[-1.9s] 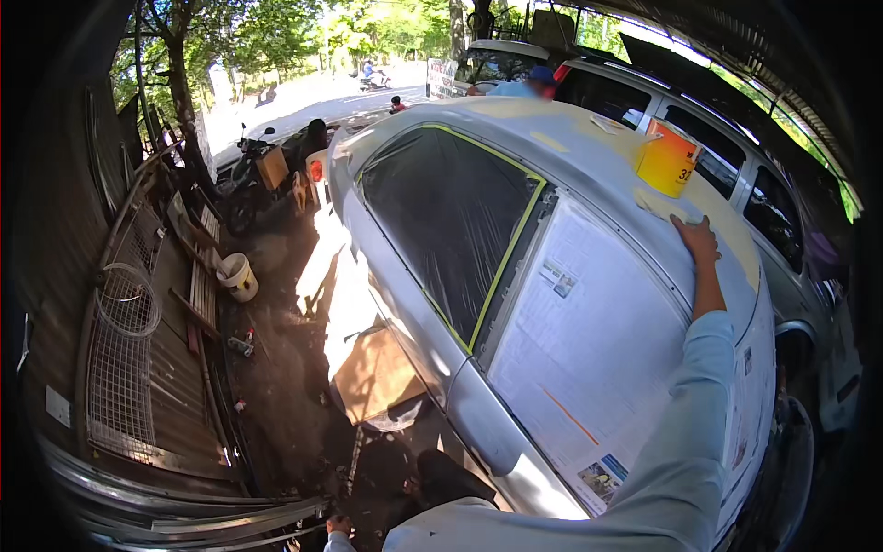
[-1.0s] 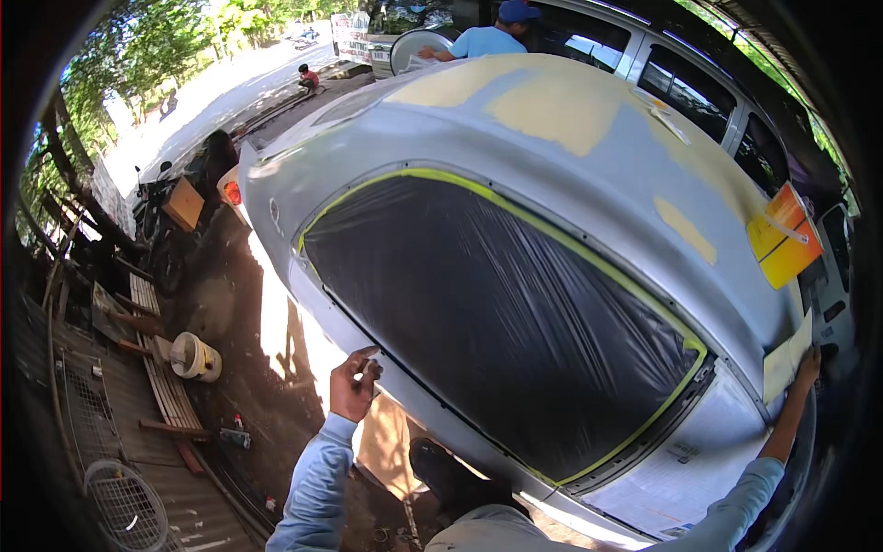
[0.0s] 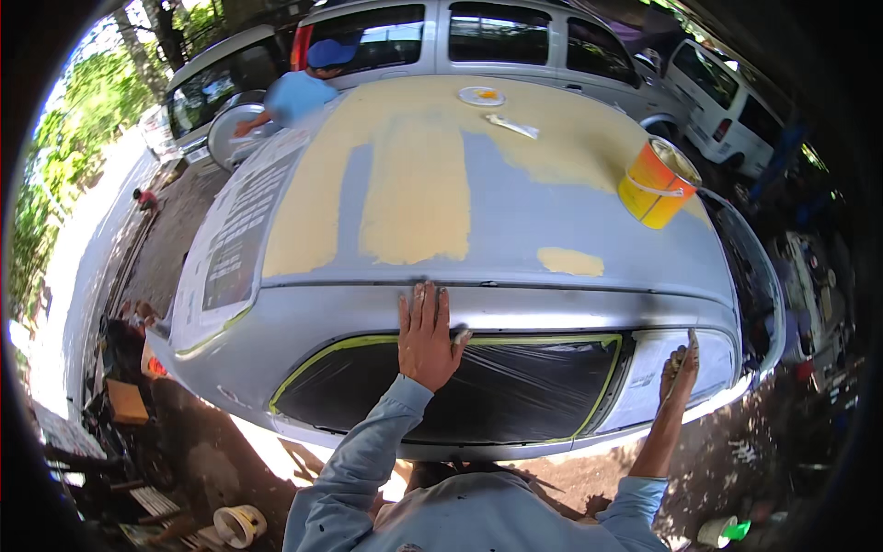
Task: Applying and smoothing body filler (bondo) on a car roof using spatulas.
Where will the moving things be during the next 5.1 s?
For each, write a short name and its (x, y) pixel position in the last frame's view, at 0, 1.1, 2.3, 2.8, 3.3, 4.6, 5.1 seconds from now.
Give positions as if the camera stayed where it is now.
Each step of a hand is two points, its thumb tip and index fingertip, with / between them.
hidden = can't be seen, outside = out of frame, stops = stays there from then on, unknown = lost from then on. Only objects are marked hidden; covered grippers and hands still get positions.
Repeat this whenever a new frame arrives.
yellow-orange body filler can: (657, 184) (657, 184) (661, 188) (698, 229) (711, 226) stops
long rectangular metal spatula: (675, 378) (549, 357) (465, 299) (469, 305) (477, 306) (394, 312) (401, 294)
white hardener tube: (512, 126) (512, 126) (512, 126) (512, 126) (512, 126) (639, 170) (652, 176)
left hand: (461, 330)/(439, 290) (522, 382)/(547, 358) (458, 320)/(460, 308) (464, 324)/(465, 313) (468, 324)/(470, 318) (396, 334)/(394, 324) (397, 314)/(397, 304)
right hand: (690, 340)/(688, 331) (604, 310)/(598, 305) (650, 194)/(640, 203) (745, 237)/(736, 240) (693, 250)/(693, 247) (630, 192)/(642, 179) (572, 215)/(578, 188)

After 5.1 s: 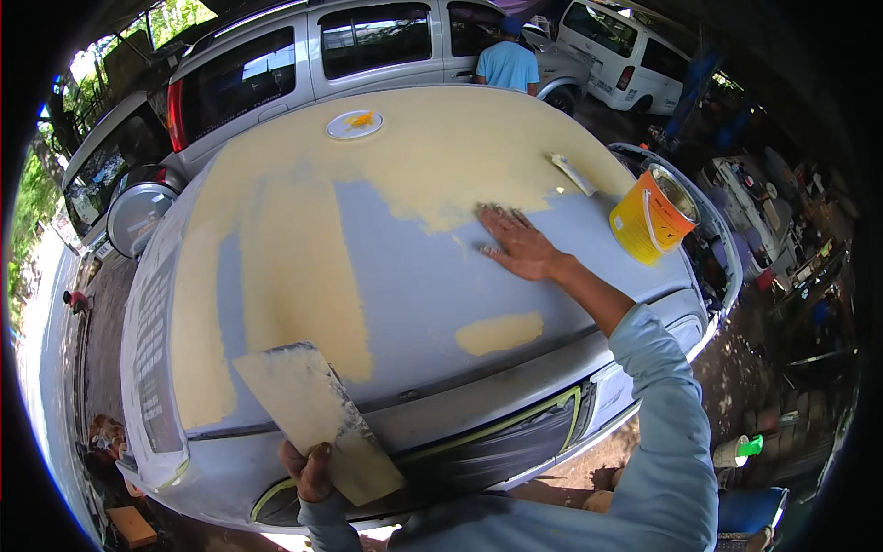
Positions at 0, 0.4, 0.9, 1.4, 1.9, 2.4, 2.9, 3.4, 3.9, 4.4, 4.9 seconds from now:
long rectangular metal spatula: (317, 421) (318, 419) (382, 395) (529, 366) (381, 418) (376, 420) (384, 406) (340, 457) (304, 485) (304, 512) (407, 496)
small filler-coated spatula: hidden hidden hidden (562, 270) (563, 207) (559, 207) (450, 334) (402, 476) (371, 496) (368, 518) (462, 514)
left hand: (321, 447)/(318, 432) (322, 443)/(320, 430) (383, 411)/(379, 394) (517, 370)/(515, 360) (367, 433)/(359, 419) (360, 436)/(352, 424) (363, 428)/(362, 392) (329, 478)/(322, 441) (297, 508)/(285, 473) (296, 534)/(284, 502) (379, 521)/(381, 508)
right hand: (488, 248)/(488, 210) (549, 229)/(569, 207) (520, 269)/(509, 251) (585, 259)/(575, 257) (570, 203)/(580, 188) (565, 203)/(575, 182) (468, 312)/(451, 296) (533, 184)/(535, 167) (537, 206)/(533, 195) (484, 380)/(473, 327) (482, 467)/(430, 457)

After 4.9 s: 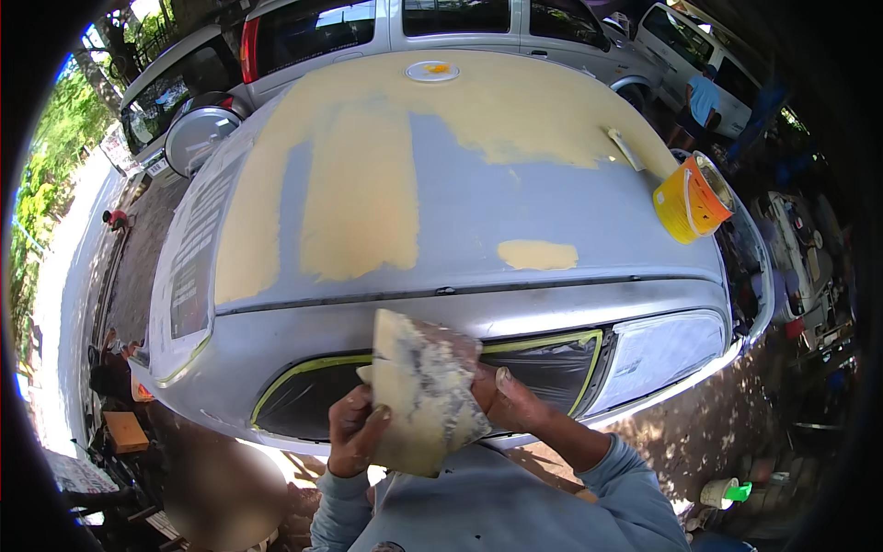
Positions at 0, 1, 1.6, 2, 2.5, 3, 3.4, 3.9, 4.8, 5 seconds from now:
long rectangular metal spatula: (418, 389) (344, 425) (341, 487) (279, 549) (364, 545) (299, 534) outside outside outside outside
small filler-coated spatula: (466, 421) (396, 426) (308, 467) (306, 473) (297, 482) (345, 498) (303, 519) (288, 527) (281, 546) outside
left hand: (383, 409)/(389, 398) (334, 455)/(325, 444) (373, 508)/(345, 500) (308, 551)/(313, 545) outside/(344, 544) outside/(288, 550) outside/(334, 550) outside outside outside
right hand: (498, 371)/(449, 360) (425, 406)/(379, 408) (321, 468)/(299, 464) (297, 458)/(287, 447) (302, 476)/(306, 492) (309, 500)/(306, 521) (315, 519)/(316, 522) (299, 523)/(309, 534) (287, 546)/(280, 545) (282, 539)/outside

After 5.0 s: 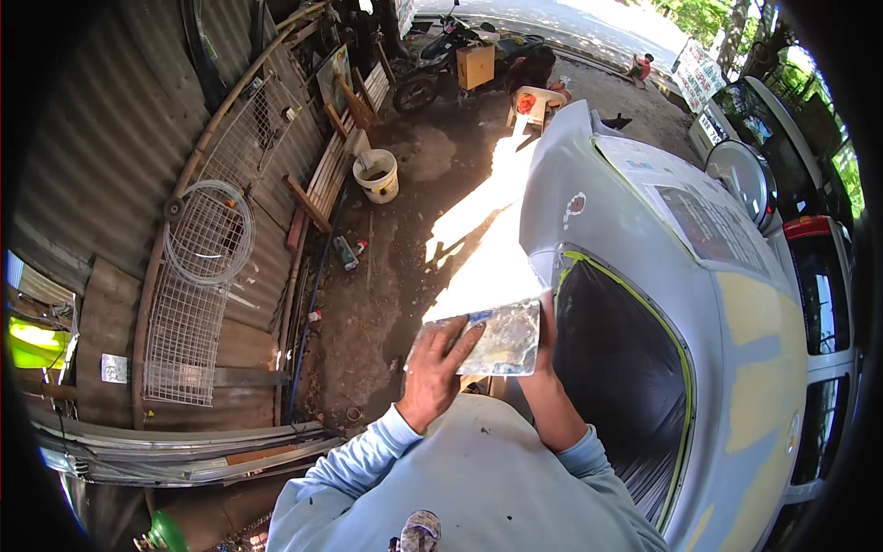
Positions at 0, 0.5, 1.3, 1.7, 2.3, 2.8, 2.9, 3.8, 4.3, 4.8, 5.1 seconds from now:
long rectangular metal spatula: (477, 341) (461, 261) (410, 340) (434, 357) (472, 352) (478, 295) (468, 304) (451, 265) (482, 318) (478, 294) (478, 317)
small filler-coated spatula: (510, 280) (503, 315) (484, 326) (494, 338) (524, 329) (548, 294) (544, 300) (536, 312) (532, 267) (527, 291) (528, 289)
left hand: (450, 368)/(479, 325) (464, 289)/(459, 270) (410, 342)/(437, 357) (429, 343)/(454, 335) (450, 345)/(439, 350) (407, 423)/(423, 410) (394, 376)/(384, 336) (465, 289)/(473, 282) (489, 343)/(485, 343) (490, 325)/(492, 312) (487, 345)/(487, 329)
right hand: (545, 292)/(512, 274) (504, 328)/(499, 302) (501, 308)/(486, 299) (504, 320)/(491, 314) (536, 312)/(524, 308) (564, 278)/(549, 272) (555, 281)/(538, 276) (545, 306)/(553, 291) (534, 254)/(541, 237) (530, 288)/(540, 270) (531, 275)/(538, 256)

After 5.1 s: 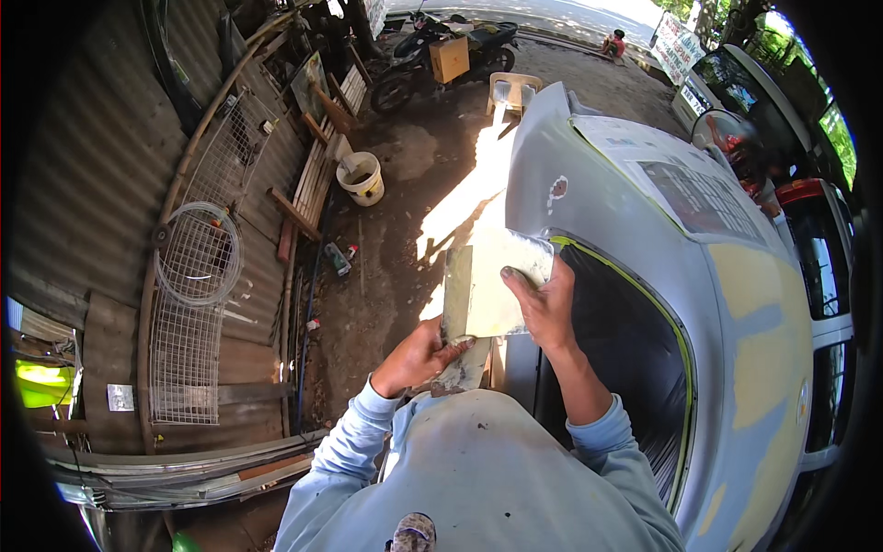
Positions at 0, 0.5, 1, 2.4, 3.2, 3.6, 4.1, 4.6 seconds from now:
long rectangular metal spatula: (459, 315) (456, 296) (463, 319) (452, 339) (399, 298) (400, 279) (445, 311) (459, 334)
small filler-coated spatula: (506, 283) (508, 291) (510, 283) (500, 286) (520, 273) (507, 301) (531, 257) (507, 254)
left hand: (470, 342)/(470, 326) (463, 322)/(452, 279) (476, 336)/(472, 300) (463, 348)/(457, 309) (394, 302)/(399, 294) (397, 288)/(404, 266) (450, 346)/(448, 336) (457, 363)/(472, 313)
right hand: (507, 268)/(514, 247) (511, 287)/(519, 265) (509, 271)/(517, 251) (500, 273)/(506, 250) (528, 264)/(529, 247) (521, 296)/(526, 279) (540, 252)/(543, 239) (529, 262)/(512, 248)

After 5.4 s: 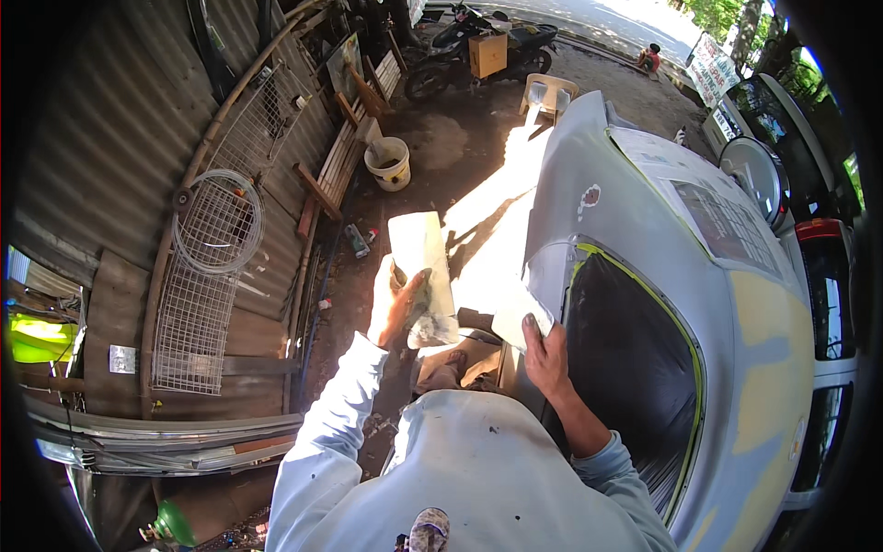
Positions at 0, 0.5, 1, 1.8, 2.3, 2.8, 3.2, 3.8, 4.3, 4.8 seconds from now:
long rectangular metal spatula: (422, 277) (407, 369) (369, 434) (384, 393) (480, 338) (533, 300) (527, 354) (616, 422) (629, 445) (639, 458)
small filler-coated spatula: (517, 312) (457, 300) (476, 371) (497, 453) (532, 439) (536, 406) (522, 429) (574, 517) (568, 526) (553, 530)
left hand: (422, 273)/(413, 258) (410, 336)/(414, 331) (373, 412)/(370, 406) (393, 382)/(392, 384) (467, 331)/(471, 318) (518, 298)/(516, 290) (537, 306)/(554, 296) (510, 317)/(511, 309) (511, 414)/(521, 408) (661, 412)/(668, 410)
right hand: (524, 320)/(517, 313) (457, 310)/(453, 291) (499, 418)/(500, 415) (499, 451)/(491, 455) (548, 439)/(545, 429) (555, 354)/(541, 353) (533, 376)/(526, 380) (609, 482)/(594, 476) (600, 504)/(592, 495) (592, 506)/(595, 496)

